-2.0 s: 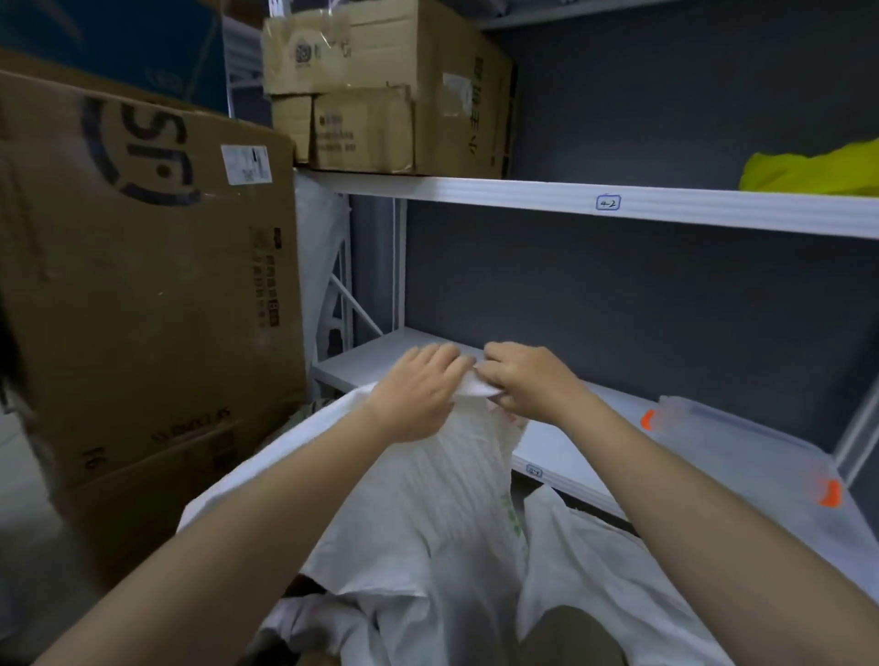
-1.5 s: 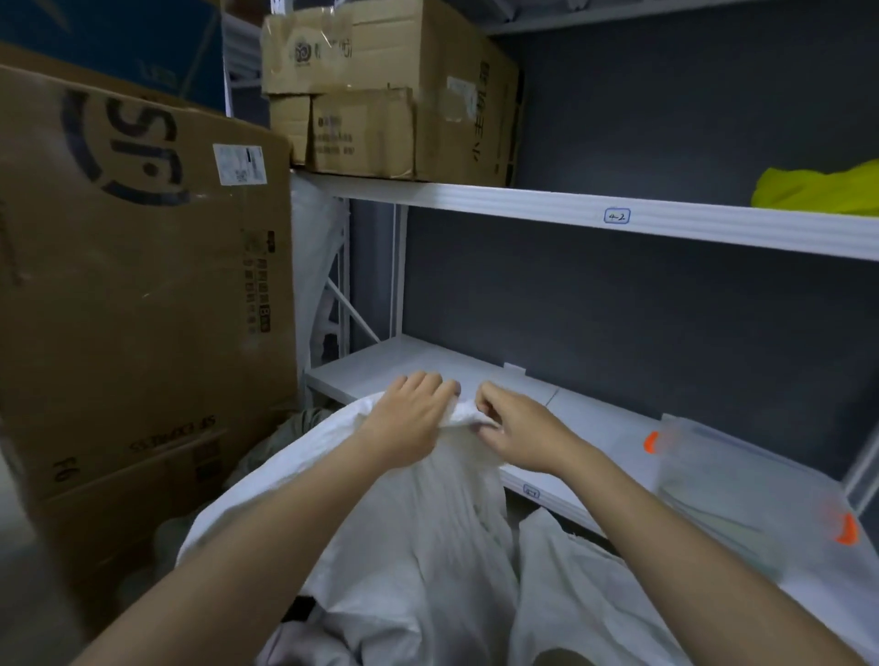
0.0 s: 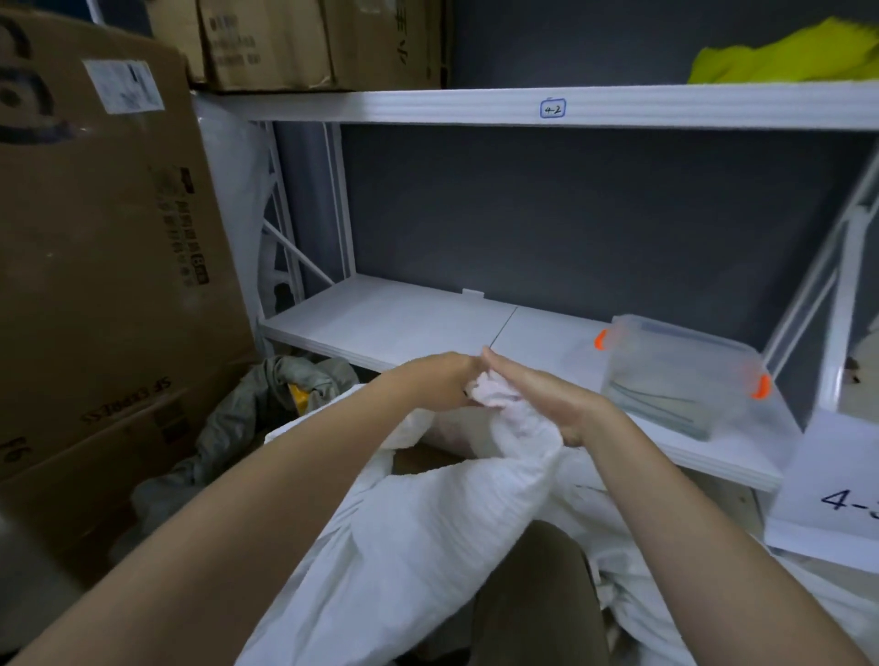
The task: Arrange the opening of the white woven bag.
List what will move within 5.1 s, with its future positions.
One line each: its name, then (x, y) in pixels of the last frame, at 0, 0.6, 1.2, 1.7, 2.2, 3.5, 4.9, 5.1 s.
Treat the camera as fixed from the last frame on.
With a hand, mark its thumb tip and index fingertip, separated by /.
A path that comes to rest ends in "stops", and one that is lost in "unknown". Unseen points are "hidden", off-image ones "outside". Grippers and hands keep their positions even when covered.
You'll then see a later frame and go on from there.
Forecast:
white woven bag: (419, 529) (436, 528) (435, 550) (420, 579) (416, 565) (395, 547) (384, 535) (399, 534)
left hand: (485, 398)/(479, 389) (472, 417)/(462, 409) (472, 435)/(467, 425) (426, 437)/(425, 423) (415, 452)/(409, 445) (359, 458)/(364, 427) (379, 438)/(369, 413) (358, 433)/(359, 416)
right hand: (467, 357)/(476, 394) (494, 423)/(506, 389) (463, 449)/(474, 418) (440, 459)/(444, 460) (472, 470)/(466, 435) (411, 446)/(415, 437) (374, 440)/(370, 428) (389, 434)/(388, 415)

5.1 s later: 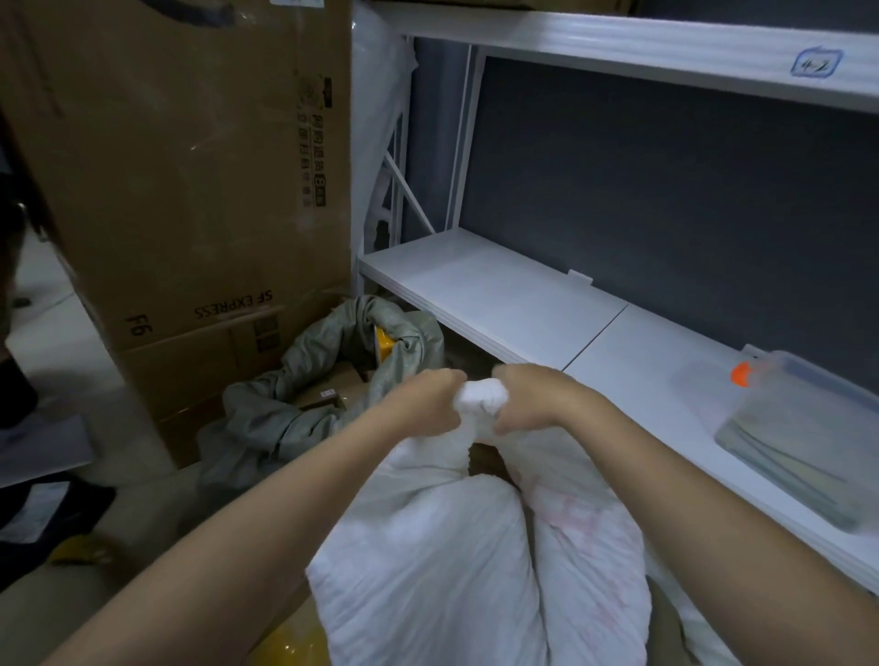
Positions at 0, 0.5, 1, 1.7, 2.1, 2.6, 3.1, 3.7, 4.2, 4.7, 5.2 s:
white woven bag: (481, 536) (471, 538) (476, 543) (473, 545) (502, 577) (521, 499) (517, 441) (493, 431) (483, 452) (484, 474) (482, 474)
left hand: (458, 412)/(461, 392) (466, 421)/(464, 406) (461, 410)/(460, 398) (506, 378)/(480, 368) (563, 406)/(572, 411) (550, 367)/(548, 318) (516, 309)/(517, 293) (495, 310)/(482, 281) (475, 354)/(468, 328) (516, 405)/(511, 377) (461, 378)/(455, 360)
right hand: (493, 424)/(494, 402) (501, 414)/(493, 400) (501, 432)/(498, 416) (494, 421)/(493, 425) (503, 445)/(568, 443) (608, 415)/(573, 391) (627, 350)/(603, 332) (576, 333)/(567, 303) (523, 390)/(529, 335) (514, 395)/(509, 383) (552, 389)/(518, 371)

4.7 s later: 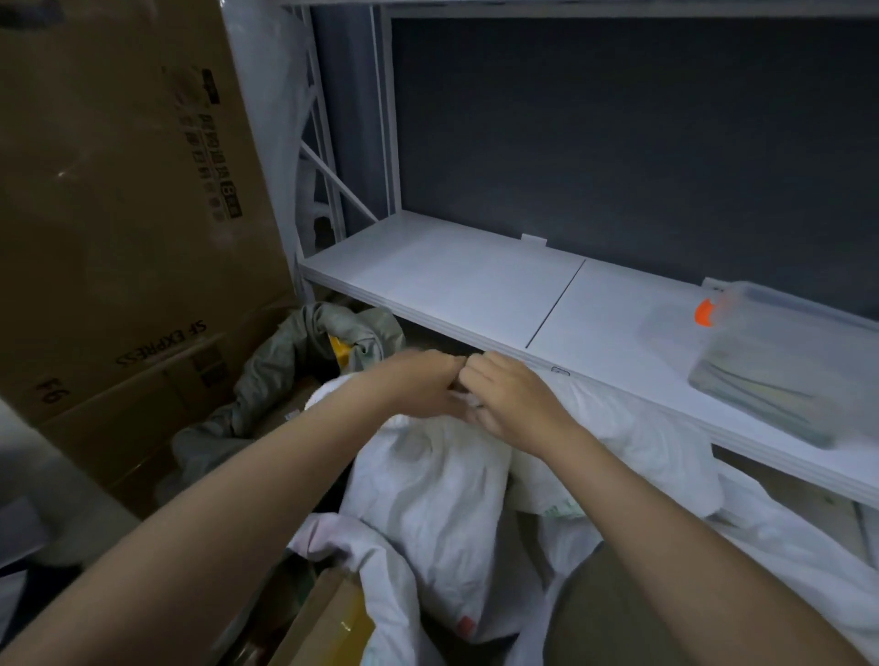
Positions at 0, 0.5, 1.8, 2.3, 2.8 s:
white woven bag: (453, 488) (452, 486) (467, 504) (481, 478) (485, 496)
left hand: (476, 404)/(467, 373) (411, 387)/(401, 367) (433, 438)/(475, 420) (570, 371)/(516, 355) (506, 443)/(505, 420)
right hand: (470, 395)/(463, 383) (512, 377)/(473, 364) (562, 390)/(551, 384) (543, 300)/(542, 285) (552, 342)/(541, 343)

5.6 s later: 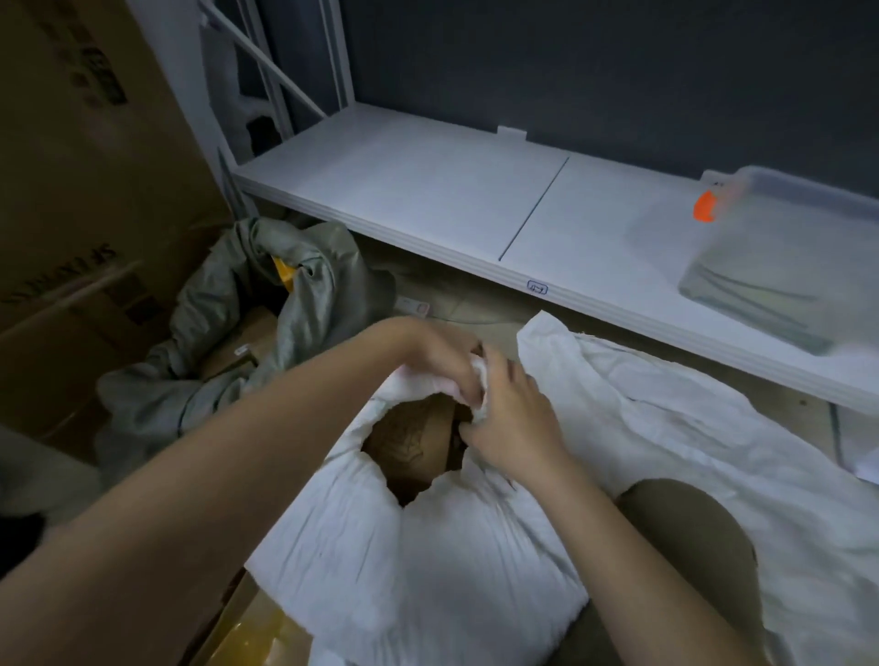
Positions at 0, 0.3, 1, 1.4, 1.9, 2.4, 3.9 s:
white woven bag: (419, 515) (415, 500) (410, 474) (399, 456) (385, 455) (358, 468) (362, 515)
left hand: (479, 407)/(483, 381) (431, 385)/(428, 363) (433, 390)/(433, 360) (409, 367)/(410, 342) (373, 353)/(380, 319) (340, 385)/(335, 359) (337, 420)/(313, 375)
right hand: (462, 407)/(478, 344) (459, 414)/(470, 389) (428, 373)/(415, 311) (420, 365)/(405, 315) (383, 368)/(373, 319) (376, 346)/(372, 336) (345, 418)/(353, 406)

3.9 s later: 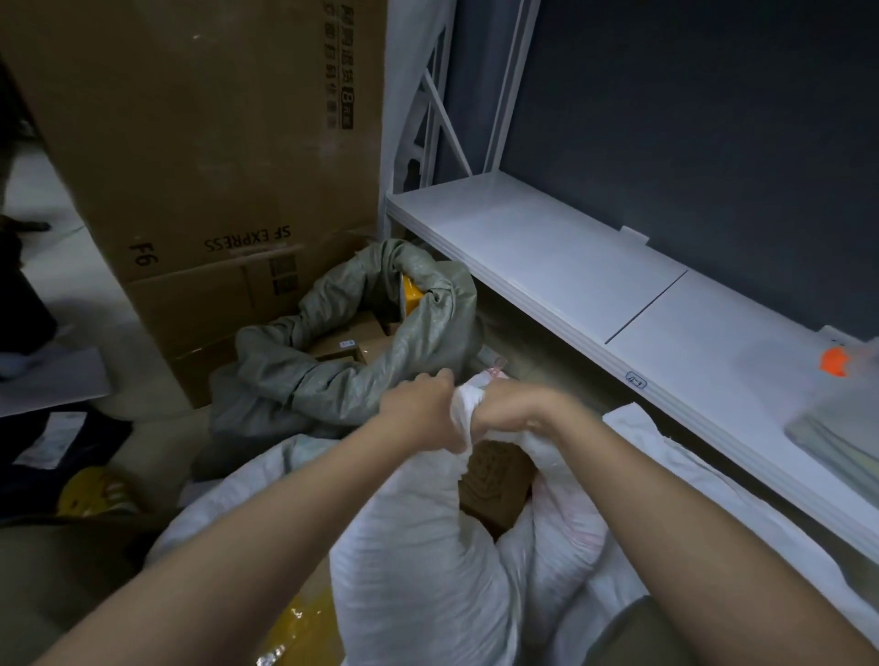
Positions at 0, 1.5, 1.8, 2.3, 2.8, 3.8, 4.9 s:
white woven bag: (460, 529) (452, 526) (466, 508) (475, 508) (498, 501) (521, 457) (545, 469)
left hand: (463, 435)/(450, 389) (469, 425)/(484, 378) (455, 410)/(451, 378) (509, 404)/(527, 366) (559, 392)/(557, 351) (565, 427)/(588, 368) (630, 381)/(622, 395)
right hand: (467, 436)/(476, 428) (473, 436)/(473, 410) (511, 452)/(510, 431) (518, 460)/(523, 457) (561, 440)/(565, 445) (595, 368)/(592, 367) (608, 397)/(579, 366)

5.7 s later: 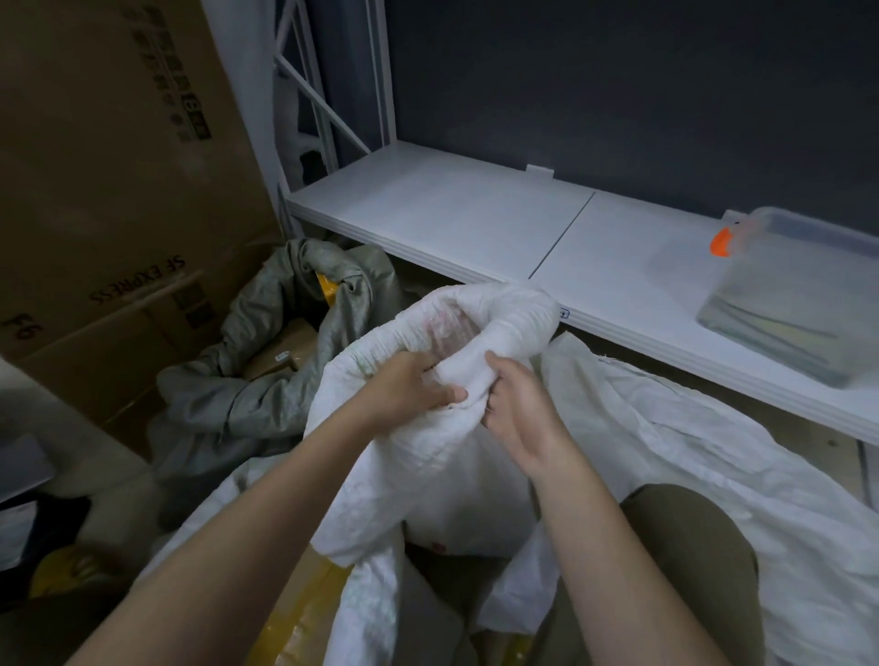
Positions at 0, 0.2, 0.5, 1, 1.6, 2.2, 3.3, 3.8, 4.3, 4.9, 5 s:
white woven bag: (439, 426) (444, 428) (438, 436) (434, 431) (427, 422) (425, 411) (419, 416) (422, 417) (411, 413) stops
left hand: (466, 387)/(452, 385) (468, 396)/(478, 369) (450, 435)/(426, 360) (424, 408)/(430, 348) (398, 391)/(372, 396) (390, 359)/(391, 350) (366, 432)/(362, 445) (343, 387)/(346, 405) (358, 380)/(362, 390) (310, 356)/(339, 359) (307, 371)/(319, 371)
right hand: (480, 357)/(460, 362) (480, 409)/(489, 355) (438, 398)/(436, 382) (456, 386)/(428, 345) (472, 386)/(468, 382) (398, 410)/(425, 365) (362, 448)/(382, 451) (363, 446)/(379, 440) (361, 403)/(387, 379) (315, 398)/(318, 399) (334, 406)/(348, 415)

